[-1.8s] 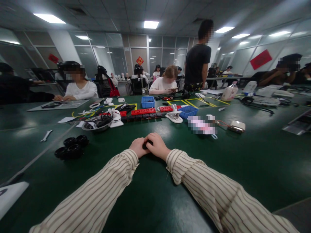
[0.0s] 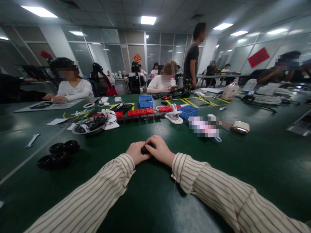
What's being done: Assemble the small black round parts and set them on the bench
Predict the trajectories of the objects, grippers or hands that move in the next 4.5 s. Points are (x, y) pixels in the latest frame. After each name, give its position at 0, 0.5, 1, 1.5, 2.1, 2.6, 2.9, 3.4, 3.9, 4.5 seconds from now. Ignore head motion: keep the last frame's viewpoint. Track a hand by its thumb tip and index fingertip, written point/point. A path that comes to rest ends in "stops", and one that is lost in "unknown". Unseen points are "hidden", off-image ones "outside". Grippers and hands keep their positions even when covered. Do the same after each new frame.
black round plastic housing: (145, 150) (146, 150) (145, 150) (141, 145) (109, 153) (53, 178) (51, 175) stops
small black round cap: (151, 146) (151, 144) (150, 146) (159, 135) (156, 137) (156, 139) (156, 139) (157, 141) (162, 136) (121, 145)
left hand: (150, 153)/(148, 149) (153, 155)/(148, 149) (151, 154)/(149, 148) (145, 148)/(141, 145) (114, 155)/(111, 149) (63, 174)/(52, 175) (59, 170)/(33, 166) (154, 147)/(150, 133) (162, 138)/(163, 136) (124, 145)/(125, 141)
right hand: (146, 146)/(147, 146) (147, 144)/(146, 142) (144, 149)/(147, 145) (155, 137)/(156, 133) (155, 141)/(157, 141) (155, 142)/(157, 142) (155, 142)/(157, 142) (157, 135)/(158, 137) (163, 128)/(162, 132) (160, 131)/(159, 136)

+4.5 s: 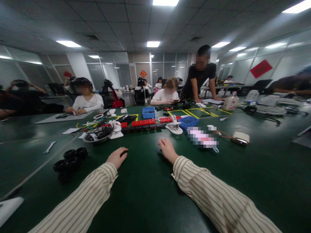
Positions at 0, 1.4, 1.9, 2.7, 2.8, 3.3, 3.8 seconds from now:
small black round cap: (123, 153) hidden (55, 177) (59, 178) (59, 179) (58, 177) (56, 178)
right hand: (159, 141)/(159, 146) (155, 146)/(156, 151) (154, 147)/(155, 152) (153, 148)/(155, 152) stops

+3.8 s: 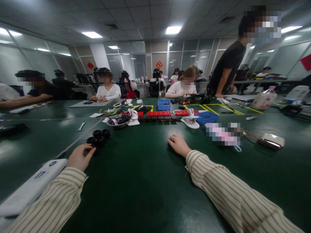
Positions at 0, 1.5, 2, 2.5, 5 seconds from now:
left hand: (95, 149)/(92, 148) (93, 148)/(90, 141) unknown

